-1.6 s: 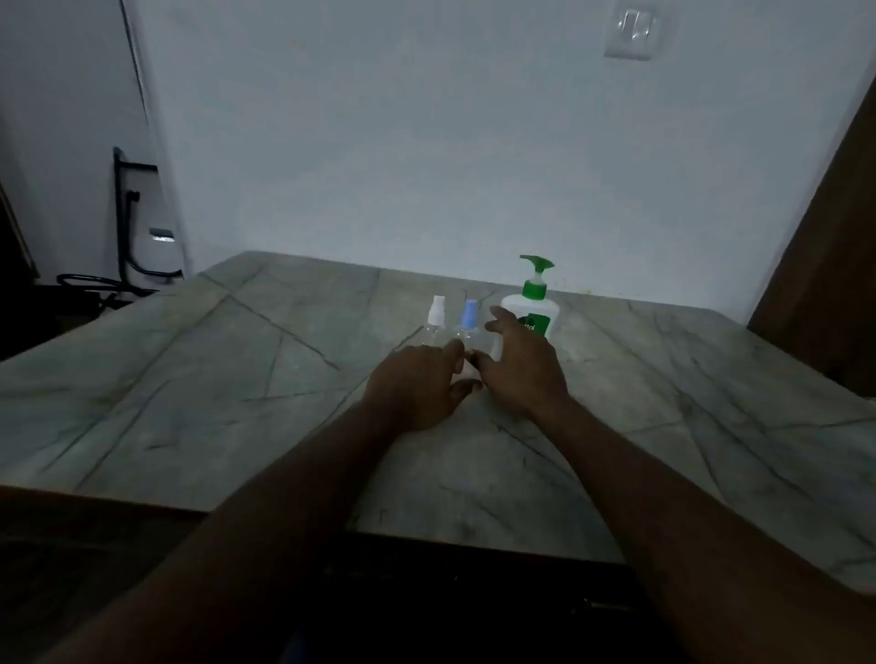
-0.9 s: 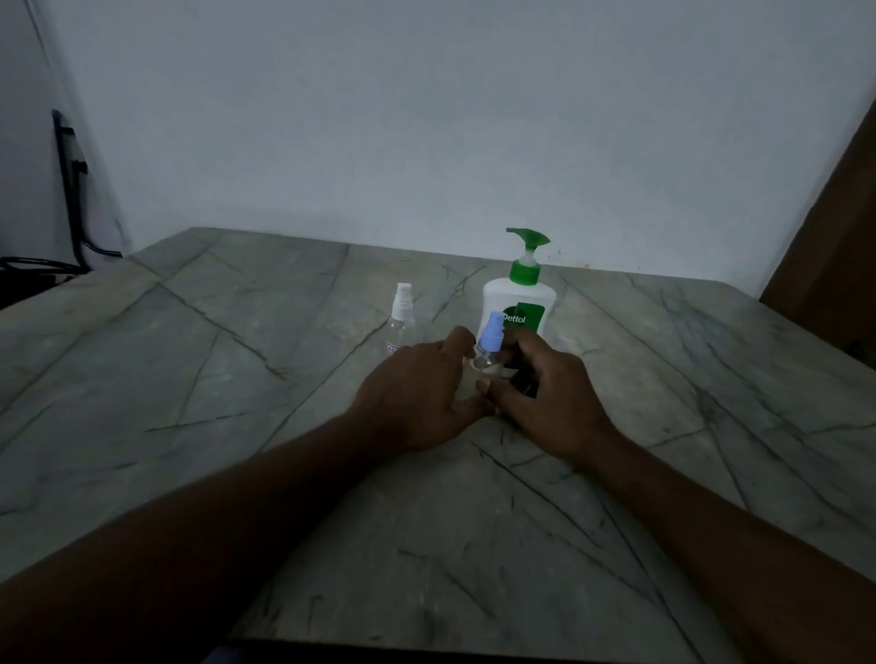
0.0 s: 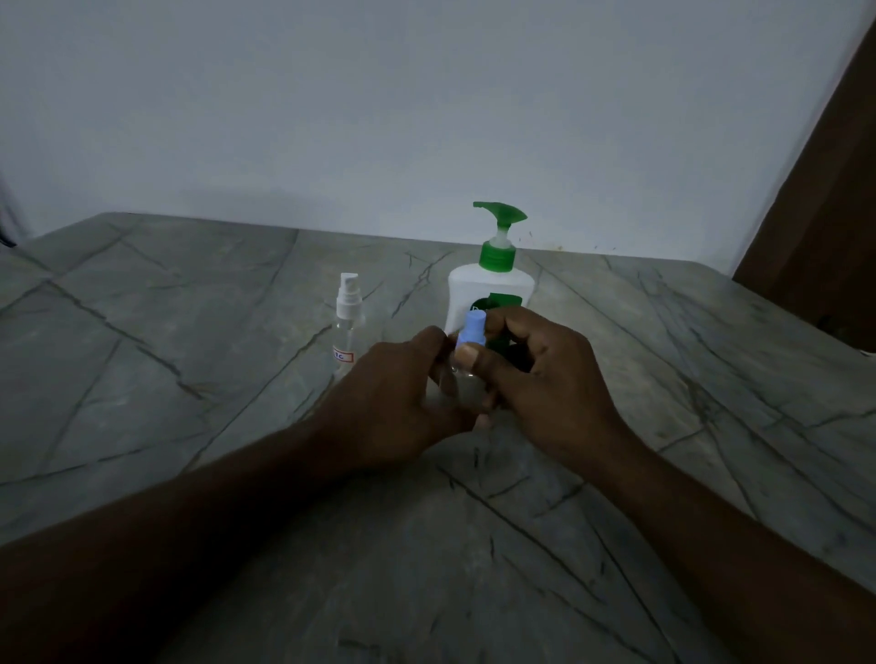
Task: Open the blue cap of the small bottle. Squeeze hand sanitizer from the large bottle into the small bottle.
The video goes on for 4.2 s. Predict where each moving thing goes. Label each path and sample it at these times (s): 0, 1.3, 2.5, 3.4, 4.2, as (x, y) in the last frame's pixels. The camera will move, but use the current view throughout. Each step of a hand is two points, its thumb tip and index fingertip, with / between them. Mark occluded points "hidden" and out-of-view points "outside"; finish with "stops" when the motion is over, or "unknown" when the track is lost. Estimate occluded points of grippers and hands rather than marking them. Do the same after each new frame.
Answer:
small clear plastic bottle: (468, 385) (467, 394) (468, 389) (459, 385) (425, 364)
blue spray cap with tube: (472, 330) (475, 334) (518, 293) (498, 320) hidden
left hand: (489, 416)/(460, 365) (497, 425)/(466, 365) (501, 426)/(471, 364) (475, 421)/(483, 368) (447, 385)/(423, 342)
right hand: (461, 346)/(465, 327) (477, 343)/(486, 312) (517, 310)/(512, 284) (483, 330)/(491, 318) (509, 325)/(511, 329)

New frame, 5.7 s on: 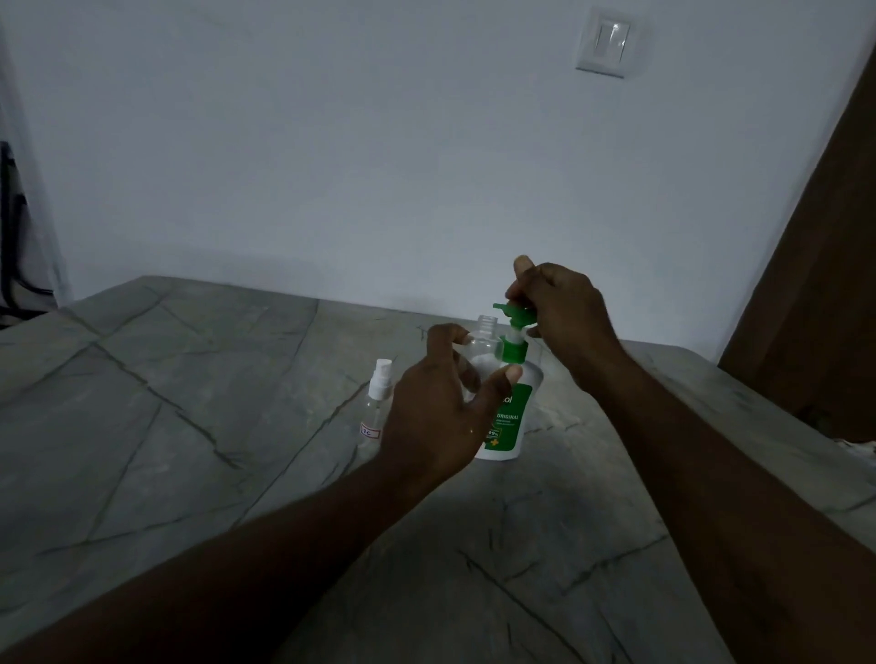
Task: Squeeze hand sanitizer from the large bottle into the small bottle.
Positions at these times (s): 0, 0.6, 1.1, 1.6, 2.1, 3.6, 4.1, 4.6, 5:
small clear plastic bottle: (480, 355) (497, 360) (489, 351) (485, 357) (478, 349) (483, 336) (530, 371) (581, 419) (513, 353)
blue spray cap with tube: hidden hidden hidden hidden hidden (536, 480) (536, 480) (686, 509) (487, 474)
white Dettol bottle with green pump: (505, 398) (510, 401) (514, 398) (515, 398) (514, 386) (514, 387) (519, 382) stops
left hand: (516, 363)/(466, 328) (517, 359)/(489, 339) (510, 346)/(489, 338) (505, 359)/(487, 335) (503, 354)/(476, 342) (497, 347)/(472, 329) (539, 382)/(519, 356) (589, 438)/(577, 398) (531, 375)/(500, 342)
right hand: (522, 255)/(510, 296) (494, 246)/(503, 303) (492, 259)/(510, 305) (493, 247)/(501, 304) (496, 247)/(494, 286) (497, 258)/(495, 293) (575, 341)/(584, 382) (658, 516)/(669, 506) (465, 483)/(487, 459)

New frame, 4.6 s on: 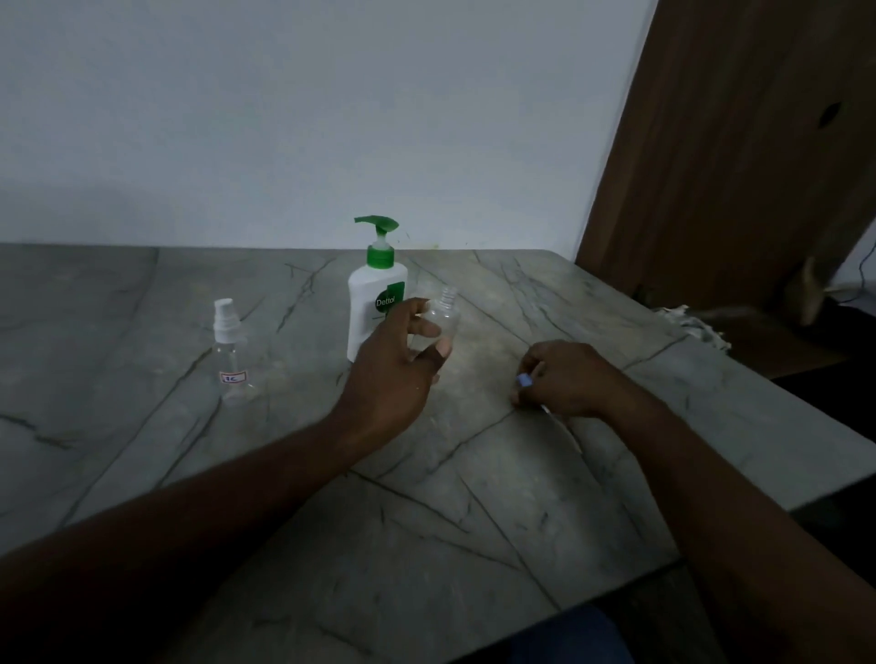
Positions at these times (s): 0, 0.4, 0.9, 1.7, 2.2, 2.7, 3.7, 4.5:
small clear plastic bottle: (437, 324) (349, 270) (127, 223) (153, 262) (137, 260) (177, 270) (296, 293) (300, 254)
blue spray cap with tube: (527, 382) (355, 390) (266, 350) (268, 358) (273, 340) (277, 324) (310, 340) (310, 340)
white Dettol bottle with green pump: (376, 304) (376, 304) (376, 304) (376, 304) (376, 304) (376, 304) (335, 295) (337, 293)
small spray bottle with white cap: (230, 350) (230, 350) (230, 350) (230, 347) (209, 301) stops
left hand: (444, 340)/(432, 306) (368, 289)/(337, 262) (142, 228)/(117, 215) (170, 264)/(143, 250) (156, 265)/(126, 251) (198, 277)/(171, 263) (310, 301)/(285, 268) (305, 264)/(286, 227)
right hand: (512, 393)/(521, 383) (337, 404)/(357, 378) (262, 352)/(275, 344) (240, 395)/(257, 363) (189, 334)/(225, 321) (232, 359)/(281, 336) (335, 348)/(369, 294) (329, 126)/(351, 160)

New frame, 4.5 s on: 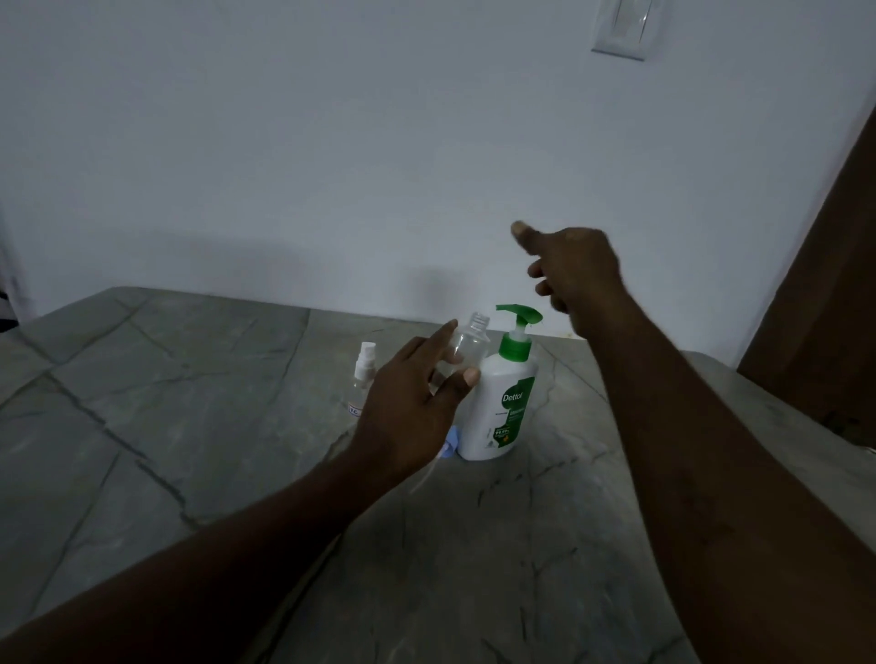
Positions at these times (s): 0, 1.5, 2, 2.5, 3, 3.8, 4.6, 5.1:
small clear plastic bottle: (464, 350) (465, 343) (468, 340) (463, 332) (464, 330) (460, 340) stops
left hand: (470, 364)/(452, 319) (457, 367)/(441, 330) (426, 330)/(461, 359) (451, 339)/(444, 325) (450, 351)/(433, 312) (422, 322)/(455, 354) (435, 336)/(462, 357) (438, 340)/(467, 359)
right hand: (515, 220)/(528, 254) (467, 291)/(492, 314) (472, 278)/(493, 304) (474, 272)/(501, 308) (475, 254)/(489, 290) (479, 284)/(474, 307) stops

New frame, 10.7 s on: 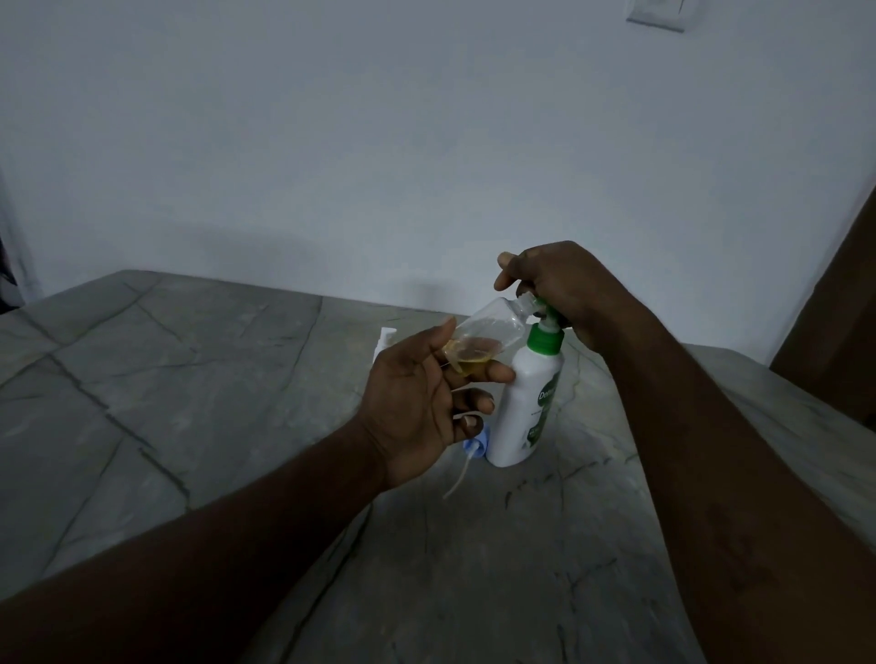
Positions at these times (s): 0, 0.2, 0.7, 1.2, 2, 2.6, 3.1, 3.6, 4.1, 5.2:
right hand: (501, 256)/(498, 288) (498, 272)/(494, 299) (506, 266)/(499, 281) (502, 257)/(500, 277) (509, 264)/(503, 281) (510, 255)/(502, 274) (512, 297)/(490, 302) (518, 280)/(495, 286) (526, 262)/(503, 269) (501, 297)/(487, 295)

